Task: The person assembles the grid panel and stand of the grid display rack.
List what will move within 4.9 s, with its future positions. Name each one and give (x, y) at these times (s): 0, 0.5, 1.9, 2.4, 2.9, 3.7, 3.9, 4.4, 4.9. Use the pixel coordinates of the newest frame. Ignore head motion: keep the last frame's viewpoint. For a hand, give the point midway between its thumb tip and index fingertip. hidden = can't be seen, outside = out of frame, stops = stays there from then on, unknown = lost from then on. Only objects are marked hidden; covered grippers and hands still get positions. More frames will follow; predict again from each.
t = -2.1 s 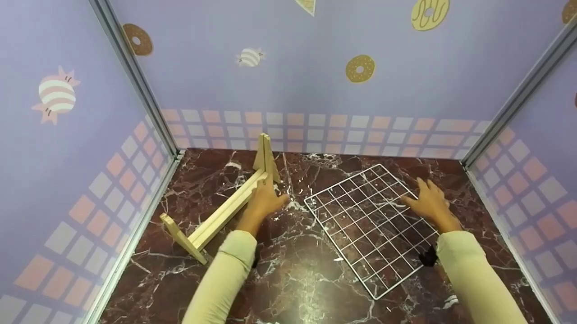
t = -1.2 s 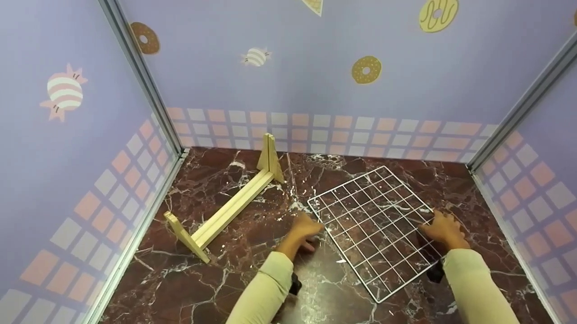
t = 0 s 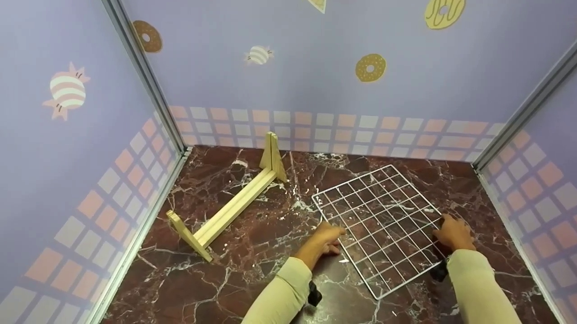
white wire grid panel: (386, 220) (383, 217) (376, 213) (371, 202) (365, 188) (359, 171) (359, 167) (361, 161) (364, 158)
left hand: (340, 229) (343, 224) (329, 222) (320, 209) (314, 194) (303, 176) (301, 171) (297, 160) (296, 156)
right hand: (436, 221) (436, 221) (430, 219) (424, 210) (417, 199) (410, 189) (410, 187) (407, 184) (410, 178)

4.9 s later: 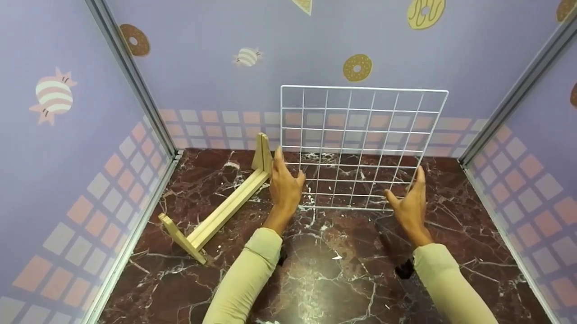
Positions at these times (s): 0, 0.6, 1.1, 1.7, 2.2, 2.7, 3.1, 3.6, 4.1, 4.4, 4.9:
white wire grid panel: (353, 156) (356, 154) (353, 154) (358, 154) (361, 155) (364, 159) stops
left hand: (287, 156) (288, 153) (287, 153) (290, 153) (292, 153) (294, 156) (297, 156) (297, 158) (283, 165) (263, 172) (213, 181)
right hand: (399, 174) (402, 172) (400, 169) (378, 159) (370, 156) (366, 156) (370, 157) stops

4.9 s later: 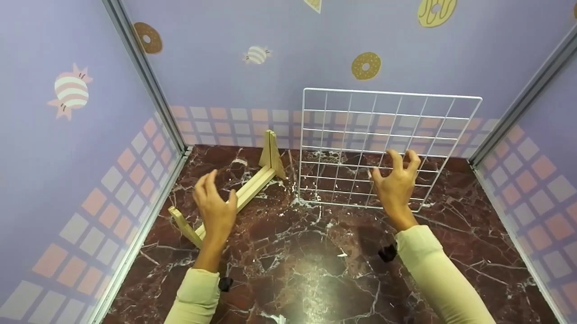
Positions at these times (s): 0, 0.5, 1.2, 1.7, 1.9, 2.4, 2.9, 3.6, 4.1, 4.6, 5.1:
wooden rack stand: (236, 204) (236, 204) (235, 204) (238, 203) (244, 202) (260, 198) (275, 195) (296, 195) (306, 196) (316, 197) (327, 200)
left hand: (222, 176) (185, 190) (174, 212) (176, 210) (183, 206) (200, 195) (215, 186) (235, 176) (245, 173) (257, 170) (268, 169)

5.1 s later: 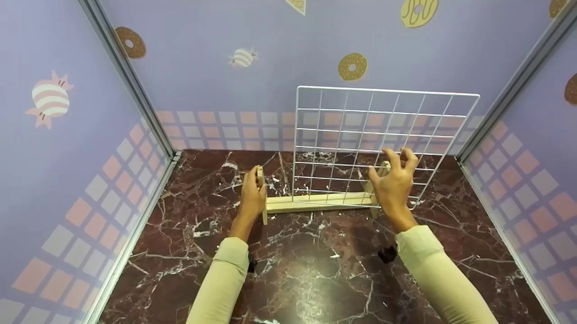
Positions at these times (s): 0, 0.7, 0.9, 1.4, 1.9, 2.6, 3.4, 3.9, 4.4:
white wire grid panel: (370, 155) (370, 157) (370, 157) (372, 148) (369, 132) (368, 117) (367, 124) (366, 128) (364, 128)
wooden rack stand: (319, 202) (334, 205) (339, 207) stops
left hand: (259, 172) (276, 171) (281, 171) (283, 171) (283, 172) (283, 172) (283, 172) (280, 151) (290, 115)
right hand: (375, 156) (375, 157) (374, 157) (378, 148) (374, 131) (373, 116) (370, 123) (370, 127) (369, 128)

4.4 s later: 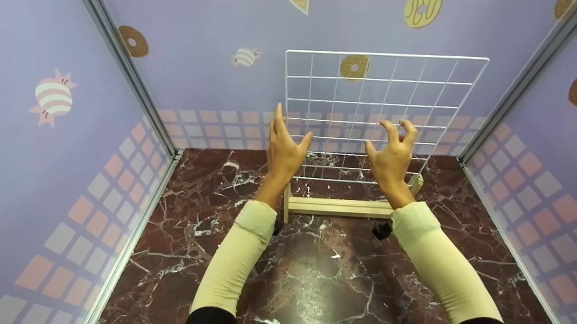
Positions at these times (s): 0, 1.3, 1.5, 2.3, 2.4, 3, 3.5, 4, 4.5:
white wire grid panel: (366, 129) (366, 130) (366, 130) (367, 131) (367, 131) (365, 138) (362, 143) (360, 148) (359, 154)
left hand: (292, 114) (292, 107) (292, 107) (294, 107) (294, 107) (293, 114) (292, 120) (290, 126) (291, 133)
right hand: (371, 128) (385, 122) (411, 116) (438, 112) (437, 112) (436, 119) (432, 123) (429, 128) (426, 135)

